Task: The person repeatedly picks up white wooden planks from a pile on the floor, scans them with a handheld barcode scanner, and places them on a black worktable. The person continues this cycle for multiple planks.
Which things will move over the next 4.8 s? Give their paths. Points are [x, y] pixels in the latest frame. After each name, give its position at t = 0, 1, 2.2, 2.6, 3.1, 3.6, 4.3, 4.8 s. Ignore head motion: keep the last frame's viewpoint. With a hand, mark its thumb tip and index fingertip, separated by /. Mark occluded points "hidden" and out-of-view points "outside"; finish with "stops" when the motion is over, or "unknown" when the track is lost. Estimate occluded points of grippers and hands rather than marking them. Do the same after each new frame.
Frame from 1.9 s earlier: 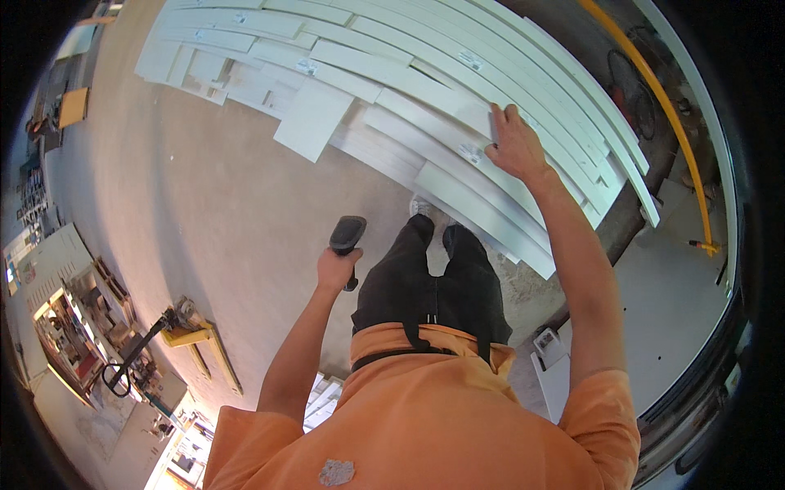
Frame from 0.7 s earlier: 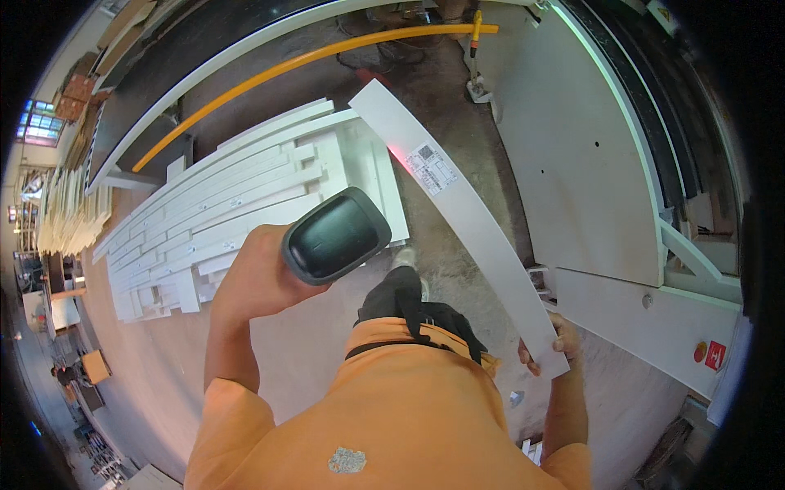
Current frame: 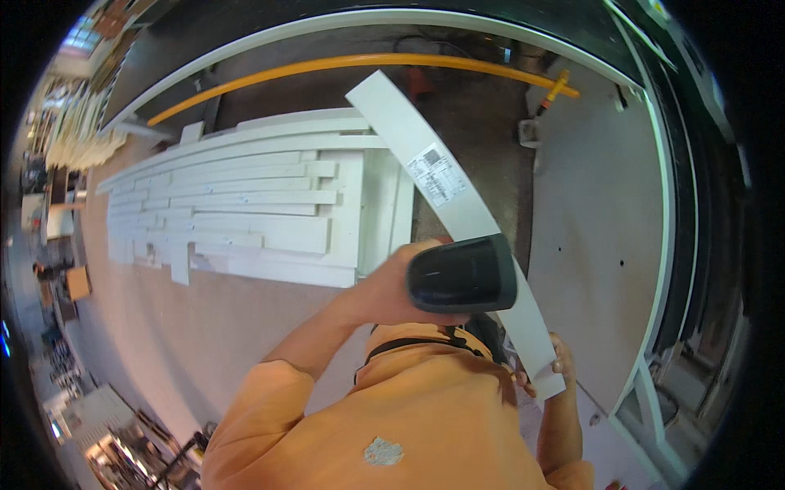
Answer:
black handheld barcode scanner: [462, 277] [408, 442] [476, 417] [464, 407] [465, 390] [339, 357] [348, 218] [354, 171]
short white plank with label: [469, 220] [348, 353] [356, 436] [348, 445] stops
left hand: [460, 326]/[472, 271] [447, 452]/[403, 434] [463, 417]/[469, 409] [455, 405]/[463, 399] [464, 386]/[464, 385] [349, 354]/[347, 355] [359, 221]/[353, 231] [370, 175]/[365, 189]
right hand: [560, 366]/[525, 348] [526, 334]/[491, 348] [354, 442]/[355, 433] [376, 404]/[371, 400] [324, 330]/[323, 322] [463, 238]/[464, 236] [479, 173]/[483, 168] [424, 66]/[419, 36]

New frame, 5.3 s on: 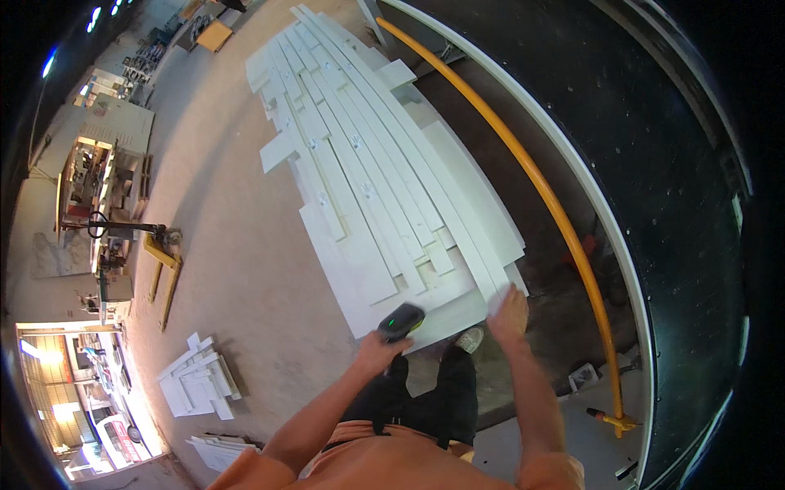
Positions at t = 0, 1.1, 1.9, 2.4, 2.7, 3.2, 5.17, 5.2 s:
black handheld barcode scanner: [400, 325] [407, 340] [316, 408] [272, 436] [221, 429] [181, 393] outside outside
long narrow white plank: [407, 153] [363, 245] [272, 282] [234, 334] [204, 354] [174, 376] outside outside
long narrow white plank: [420, 147] [421, 223] [287, 249] [225, 313] [192, 336] [174, 355] [240, 476] [240, 476]
left hand: [410, 341]/[402, 338] [409, 376]/[432, 351] [329, 448]/[331, 415] [282, 468]/[277, 432] [226, 451]/[222, 425] [183, 395]/[185, 389] outside outside
right hand: [492, 315]/[515, 284] outside [609, 474]/[644, 465] [570, 430]/[605, 405] [450, 425]/[468, 395] [312, 385]/[299, 352] [281, 488]/[279, 481] [283, 487]/[281, 480]

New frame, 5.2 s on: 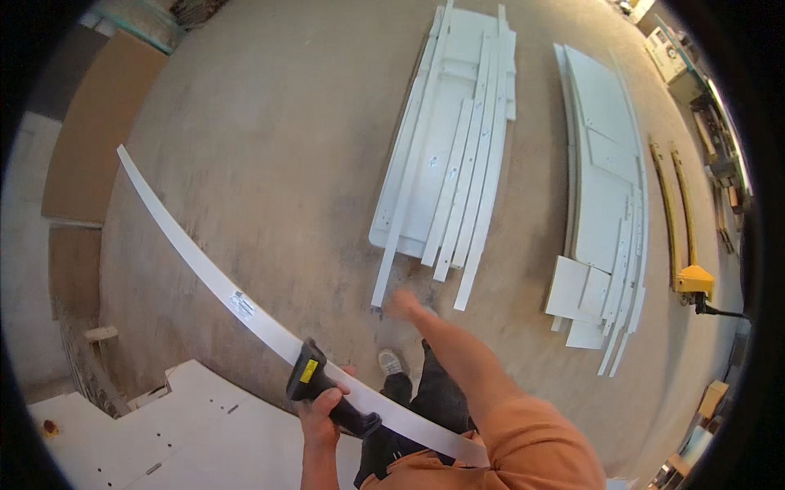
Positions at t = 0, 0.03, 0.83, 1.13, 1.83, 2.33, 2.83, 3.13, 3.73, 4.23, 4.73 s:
black handheld barcode scanner: [312, 376] [315, 382] [506, 358] [572, 352] [614, 321] [560, 339] [613, 365] [566, 457] outside outside outside
long narrow white plank: [285, 343] [286, 351] [494, 367] [569, 356] [630, 295] [635, 290] hidden hidden hidden hidden hidden
left hand: [334, 397]/[337, 386] [338, 399]/[341, 390] [514, 367]/[505, 372] [574, 361]/[565, 369] [615, 331]/[608, 335] [563, 349]/[552, 348] [606, 375]/[602, 370] [563, 459]/[565, 450] outside outside outside
right hand: [382, 306]/[393, 296] [385, 323]/[395, 313] outside outside [588, 421]/[593, 423] [599, 384]/[606, 379] [542, 465]/[537, 468] outside outside outside outside

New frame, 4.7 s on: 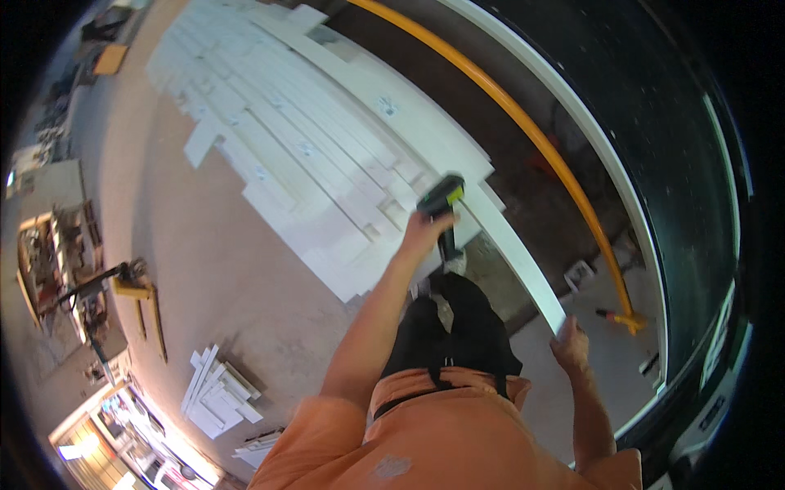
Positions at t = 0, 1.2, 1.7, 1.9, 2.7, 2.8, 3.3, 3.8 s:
black handheld barcode scanner: [442, 201] [578, 333] [690, 229] [702, 204] [675, 140] [670, 141] [707, 203] [621, 114]
long white plank with label: [423, 159] [598, 218] [642, 176] [646, 167] [624, 164] [624, 164] [624, 164] [641, 159]
short white plank with drilled holes: hidden [727, 185] [727, 185] [727, 185] [727, 185] [730, 186] [711, 209] [643, 189]
left hand: [452, 217]/[448, 217] [554, 384]/[560, 342] [683, 269]/[680, 247] [703, 240]/[694, 218] [682, 169]/[673, 161] [678, 161]/[664, 143] [709, 229]/[704, 212] [634, 134]/[615, 115]
right hand: [555, 342]/[566, 322] [611, 374]/[647, 358] [666, 317]/[689, 296] [678, 298]/[697, 277] [713, 197]/[724, 187] [721, 186]/[731, 181] [712, 224]/[716, 204] [682, 209]/[695, 186]

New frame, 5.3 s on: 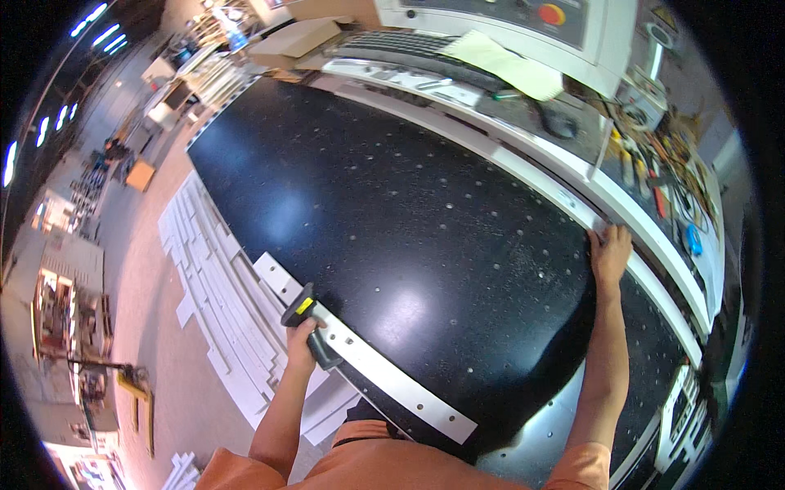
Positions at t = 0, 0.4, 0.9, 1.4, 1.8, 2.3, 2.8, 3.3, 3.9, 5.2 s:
black handheld barcode scanner: [302, 311] [297, 308] [193, 435] outside outside outside outside outside outside outside
long white plank with label: [549, 190] [555, 206] [554, 279] hidden hidden hidden hidden hidden hidden hidden
short white plank with drilled holes: [359, 355] [355, 351] [224, 448] outside outside outside outside outside outside hidden
left hand: [312, 320]/[313, 311] [306, 319]/[308, 311] [201, 444]/[203, 431] outside outside outside outside outside outside outside
right hand: [595, 232]/[608, 231] [587, 232]/[601, 237] [534, 351]/[553, 342] outside outside outside outside outside outside outside

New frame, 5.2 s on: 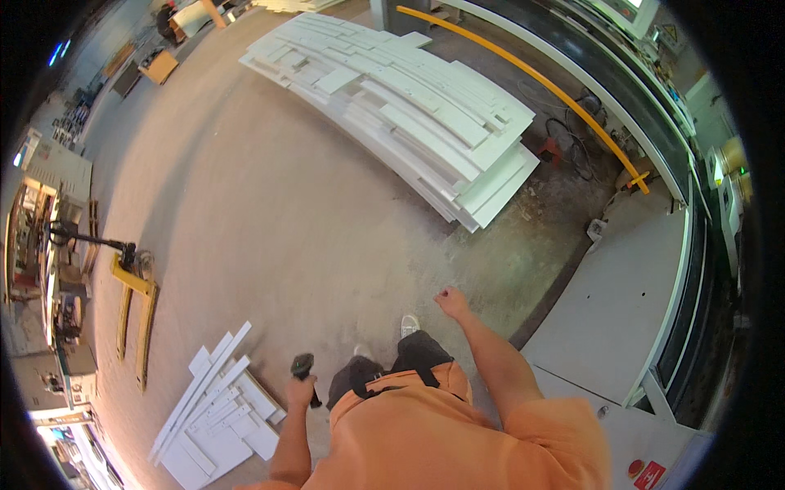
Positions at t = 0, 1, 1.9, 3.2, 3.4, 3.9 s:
black handheld barcode scanner: [302, 369] [364, 162] [467, 190] [487, 85] [482, 79] [500, 94]
pair of long white planks: hidden [430, 69] [429, 57] [501, 66] [510, 67] [514, 73]
left hand: [313, 376]/[305, 379] [373, 166]/[363, 175] [482, 191]/[477, 203] [495, 88]/[500, 94] [489, 83]/[496, 87] [508, 96]/[513, 100]
right hand: [436, 298]/[441, 296] [500, 157]/[513, 149] [485, 111]/[483, 97] [598, 165]/[599, 138] [614, 178]/[613, 149] [627, 207]/[628, 181]

